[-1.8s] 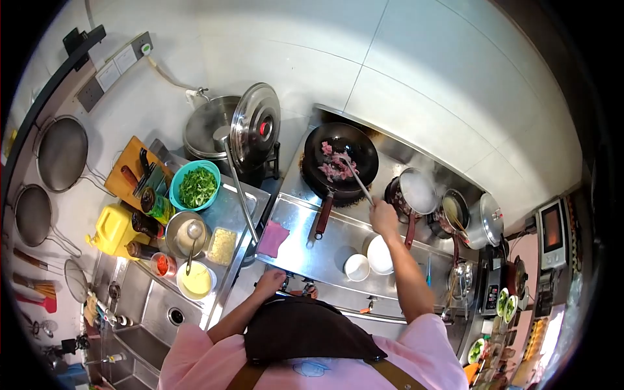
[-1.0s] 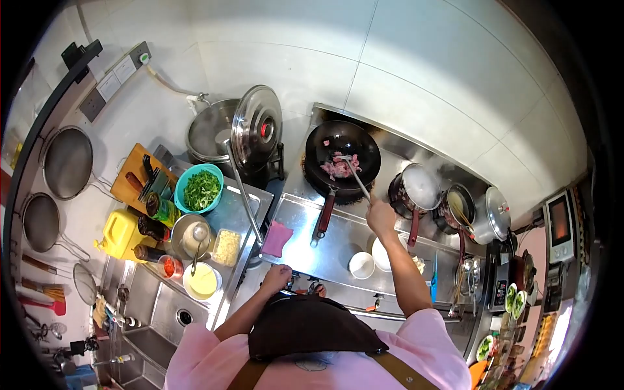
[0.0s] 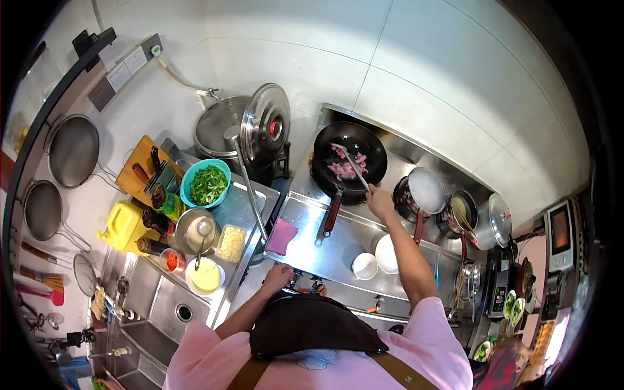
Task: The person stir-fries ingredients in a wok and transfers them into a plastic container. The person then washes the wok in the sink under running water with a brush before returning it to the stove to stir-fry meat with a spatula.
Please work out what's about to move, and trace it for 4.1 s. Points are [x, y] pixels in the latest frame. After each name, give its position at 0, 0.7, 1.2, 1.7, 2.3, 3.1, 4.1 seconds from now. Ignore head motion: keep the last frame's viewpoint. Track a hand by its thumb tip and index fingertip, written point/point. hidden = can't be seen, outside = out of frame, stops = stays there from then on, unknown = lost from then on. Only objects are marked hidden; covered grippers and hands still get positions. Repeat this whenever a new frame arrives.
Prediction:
long metal spatula: [356, 170] [359, 181] [377, 180] [372, 173] [365, 182] [370, 181] [369, 187]
right hand: [369, 193]/[370, 189] [380, 201]/[382, 200] [403, 196]/[404, 194] [385, 198]/[385, 195] [382, 206]/[382, 202] [384, 206]/[385, 200] [381, 216]/[380, 210]

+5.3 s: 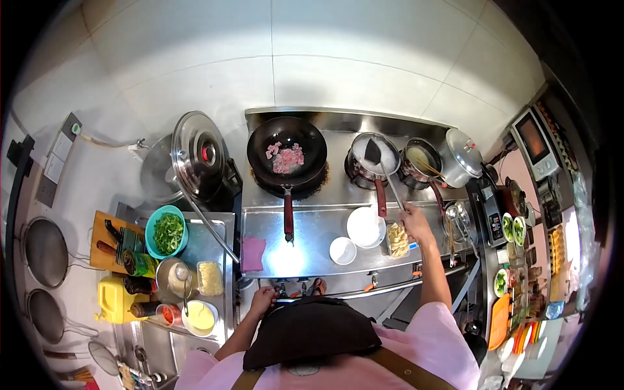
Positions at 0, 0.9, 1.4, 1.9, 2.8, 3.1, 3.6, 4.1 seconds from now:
long metal spatula: [388, 178] [394, 160] [401, 163] [405, 169] [408, 172] [397, 161] [409, 173] [404, 177]
right hand: [401, 212]/[399, 211] [406, 181]/[406, 180] [426, 175]/[422, 169] [435, 173]/[431, 171] [428, 195]/[426, 191] [407, 178]/[407, 177] [434, 187]/[433, 185] [420, 197]/[422, 195]

